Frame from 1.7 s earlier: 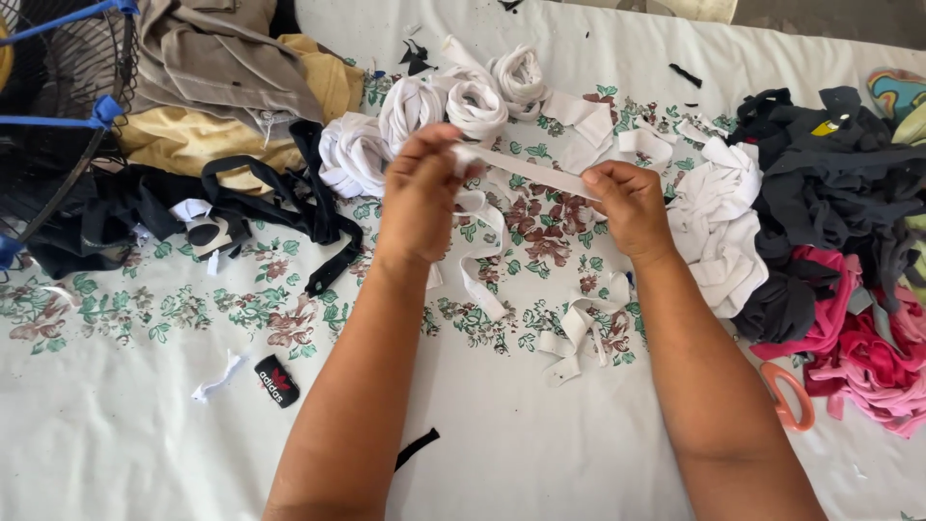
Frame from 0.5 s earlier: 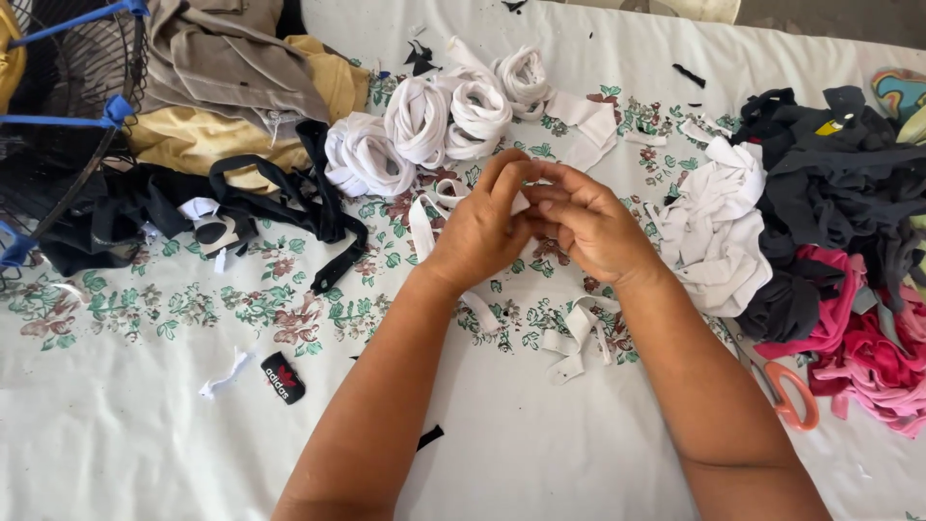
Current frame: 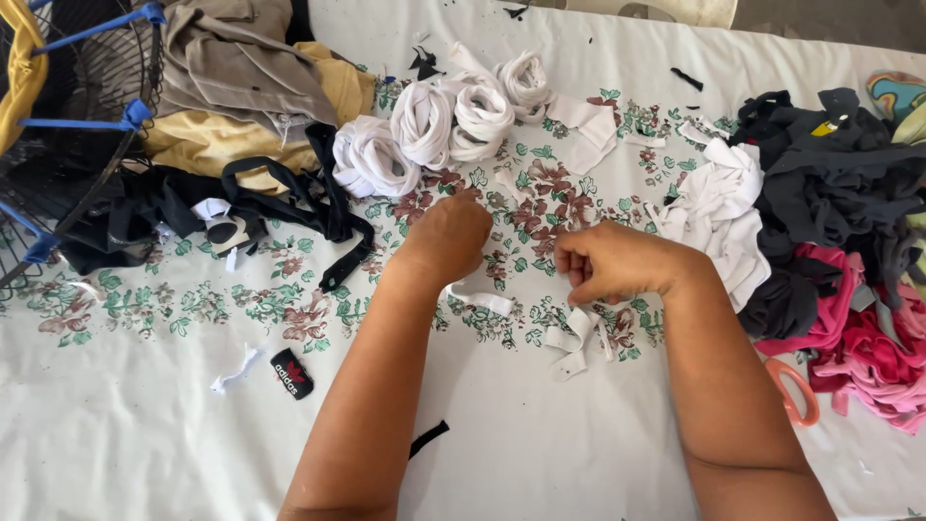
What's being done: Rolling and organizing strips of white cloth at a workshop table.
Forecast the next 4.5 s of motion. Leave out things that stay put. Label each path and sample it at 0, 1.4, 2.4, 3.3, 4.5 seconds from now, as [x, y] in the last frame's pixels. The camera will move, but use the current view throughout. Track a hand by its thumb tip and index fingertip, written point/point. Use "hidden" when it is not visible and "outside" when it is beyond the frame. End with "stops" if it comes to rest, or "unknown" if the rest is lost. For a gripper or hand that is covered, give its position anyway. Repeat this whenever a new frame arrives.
long white cloth strip: [466, 292] [389, 260] stops
short white cloth strip: [579, 336] [664, 217] [566, 163] [564, 185] [610, 193]
left hand: [476, 245]/[479, 238] [470, 252]/[450, 235] [520, 201]/[516, 220] [495, 192]/[491, 181] [507, 203]/[516, 191]
right hand: [574, 302]/[570, 282] [665, 201]/[667, 186] [598, 175]/[638, 112] [605, 172]/[606, 166] [715, 158]/[706, 193]

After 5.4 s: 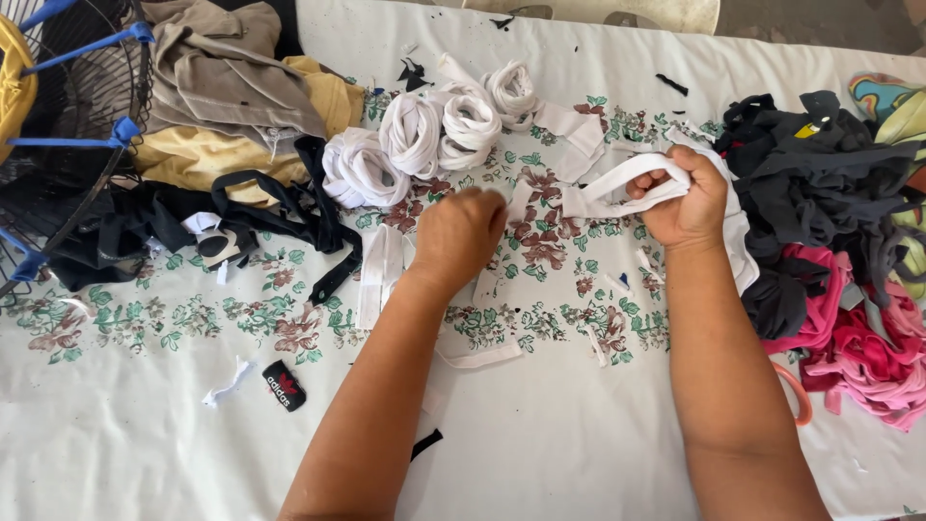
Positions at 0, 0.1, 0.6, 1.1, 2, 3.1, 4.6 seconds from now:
short white cloth strip: [622, 188] [624, 188] [621, 187] [593, 213] [534, 184] [528, 184] [576, 112]
pile of white cloth strips: [735, 239] [735, 239] [735, 239] [735, 239] [735, 239] [735, 239] [675, 218]
left hand: [506, 219]/[498, 211] [509, 194]/[497, 197] [488, 223]/[464, 179] [573, 247]/[549, 165] [422, 163]/[431, 167] [539, 207]/[523, 188] [534, 217]/[526, 191]
right hand: [687, 153]/[675, 166] [680, 152]/[669, 160] [679, 144]/[662, 155] [622, 180]/[614, 186] [643, 176]/[632, 167] [541, 191]/[539, 179] [696, 188]/[696, 182]

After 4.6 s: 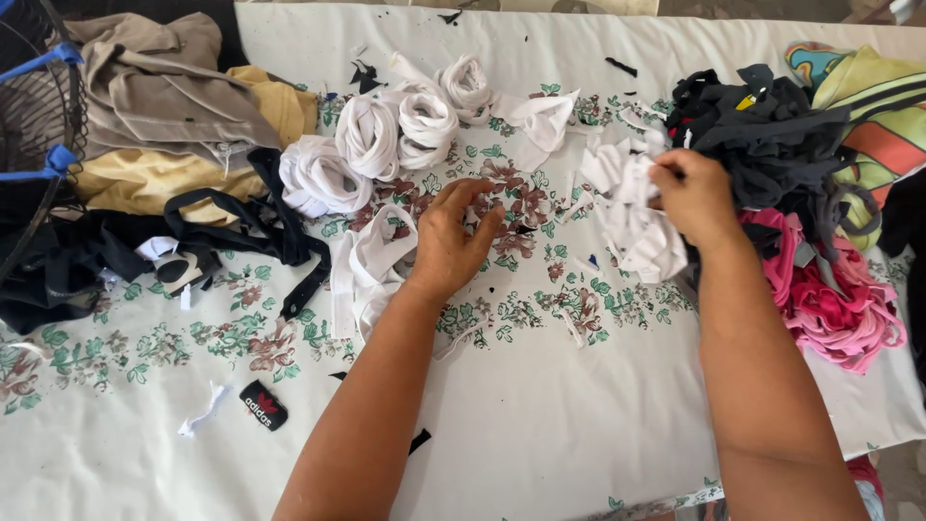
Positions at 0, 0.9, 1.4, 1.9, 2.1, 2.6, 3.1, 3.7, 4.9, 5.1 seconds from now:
pile of white cloth strips: [634, 203] [567, 142] stops
white cloth strip: hidden [521, 198] [511, 214] [504, 206] [498, 198] [501, 210] [496, 202] [501, 207] [502, 210] [494, 206]
left hand: [498, 212]/[488, 188] [507, 243]/[497, 204] [492, 203]/[467, 155] [488, 201]/[500, 203] [483, 198]/[493, 194] [487, 198]/[488, 194] [471, 200]/[485, 190] [477, 198]/[483, 193] [485, 204]/[481, 195] [482, 200]/[476, 199]
right hand: [652, 171]/[652, 166] [517, 192]/[528, 172] [514, 202]/[517, 191] [510, 197]/[501, 190] [497, 210]/[498, 191] [505, 200]/[497, 198] [501, 197]/[504, 192] [504, 202]/[501, 199] [506, 190]/[502, 184] [496, 198]/[499, 185]

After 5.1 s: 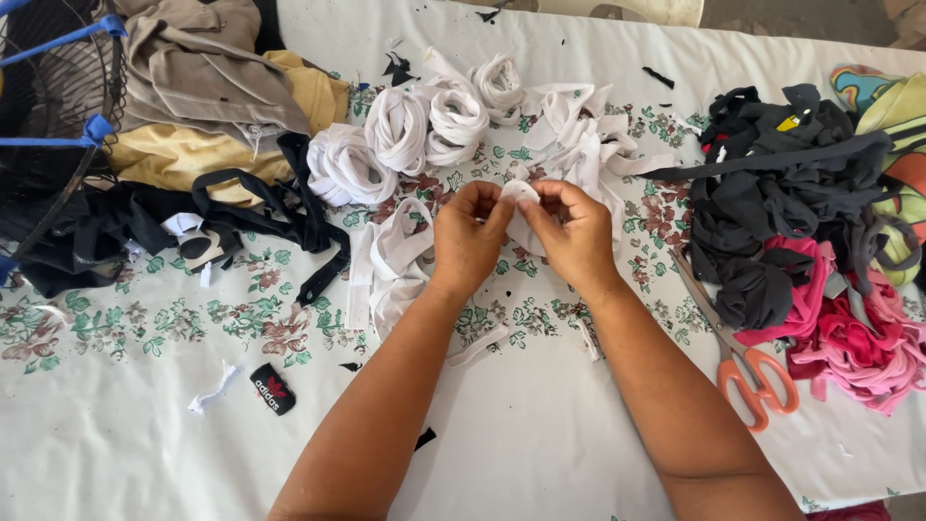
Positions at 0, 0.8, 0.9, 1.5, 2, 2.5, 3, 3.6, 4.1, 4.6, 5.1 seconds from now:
long white cloth strip: [392, 260] [387, 260] [386, 259] [392, 259] [394, 260] [398, 263] [389, 261] [421, 293] [398, 263] [433, 287] [391, 263]
white cloth strip: [522, 210] [518, 210] [516, 210] [526, 211] [551, 231] [565, 215] [534, 215] [537, 207] [546, 211] [484, 177] [517, 212]
wide white cloth strip: hidden hidden hidden hidden hidden hidden hidden [590, 233] [590, 233] [590, 233] [588, 211]
left hand: [511, 203]/[505, 201] [502, 191]/[512, 198] [498, 190]/[508, 198] [512, 196]/[525, 204] [553, 238]/[553, 240] [579, 221]/[581, 219] [453, 168]/[466, 185] [396, 150]/[410, 170] [511, 187]/[514, 184] [370, 141]/[385, 160] [509, 197]/[492, 197]
right hand: [526, 202]/[530, 189] [522, 215]/[514, 193] [521, 215]/[514, 197] [531, 200]/[530, 199] [547, 197]/[552, 219] [587, 185]/[575, 218] [558, 184]/[566, 226] [640, 150]/[646, 192] [594, 167]/[601, 213] [574, 183]/[571, 201] [599, 177]/[611, 176]

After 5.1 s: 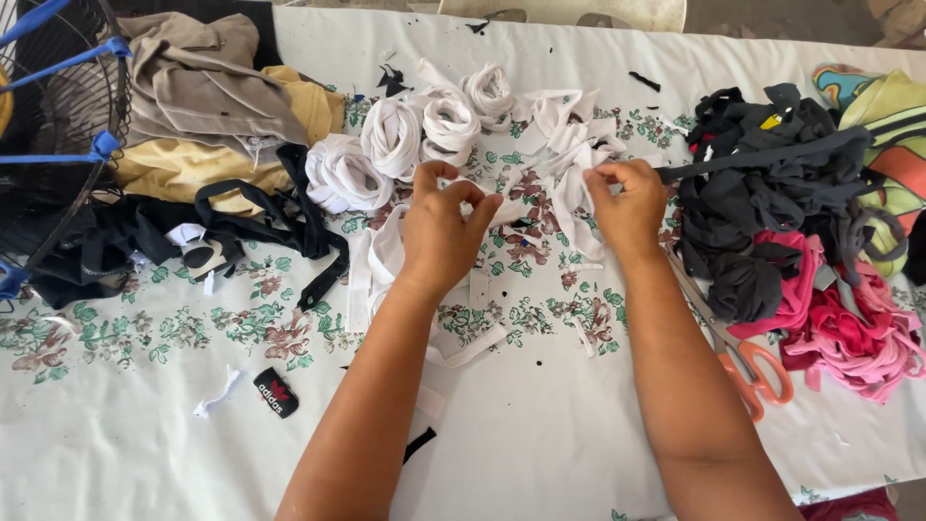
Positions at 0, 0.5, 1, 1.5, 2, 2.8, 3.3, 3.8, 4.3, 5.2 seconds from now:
white cloth strip: [503, 213] [501, 212] [497, 217] [496, 210] [496, 207] [498, 213] [494, 209] [496, 218] [502, 230] [479, 193]
wide white cloth strip: [574, 210] [563, 202] [542, 207] [534, 214] [530, 209] [542, 229] [526, 197] [523, 203] [524, 197] [531, 201]
left hand: [495, 199]/[478, 200] [499, 189]/[507, 197] [499, 197]/[502, 199] [508, 207]/[504, 200] [508, 207]/[504, 194] [514, 212]/[504, 207] [511, 211]/[505, 207] [493, 195]/[504, 194] [503, 206]/[511, 196] [513, 212]/[518, 199]
right hand: [584, 176]/[596, 175] [588, 164]/[584, 159] [556, 192]/[547, 184] [530, 208]/[527, 197] [522, 212]/[521, 204] [540, 213]/[526, 209] [517, 217]/[518, 218] [525, 202]/[523, 204] [517, 205]/[517, 205] [534, 200]/[534, 193]

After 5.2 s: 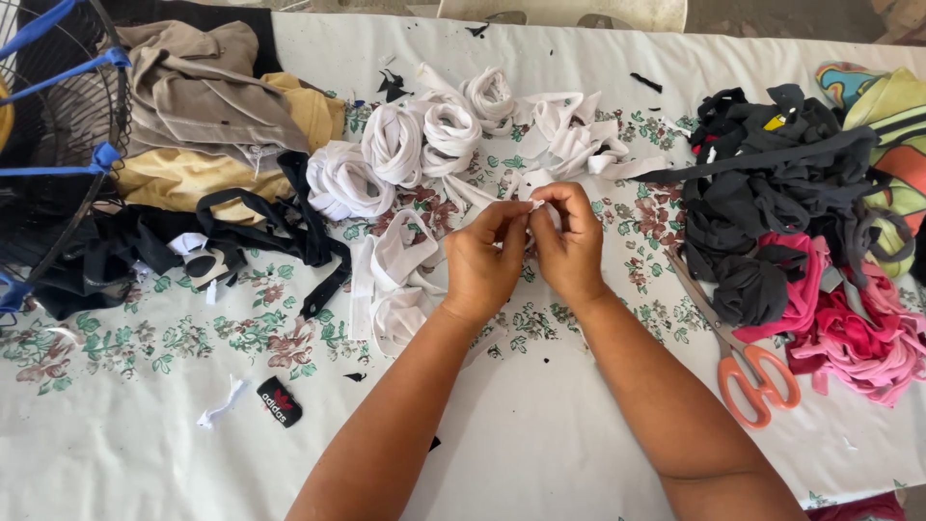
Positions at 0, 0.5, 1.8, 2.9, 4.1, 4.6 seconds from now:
white cloth strip: [485, 198] [481, 200] [477, 200] [484, 205] [489, 201] [490, 249]
wide white cloth strip: [537, 207] [525, 255] [521, 257] [518, 235] [573, 228] [509, 222]
left hand: [518, 218]/[523, 205] [509, 217]/[516, 215] [510, 211]/[513, 208] [476, 194]/[502, 200] [526, 209]/[518, 269] [448, 184]/[475, 211]
right hand: [539, 206]/[539, 198] [524, 227]/[522, 217] [522, 225]/[521, 221] [540, 202]/[545, 225] [675, 145]/[665, 182] [500, 223]/[506, 212]

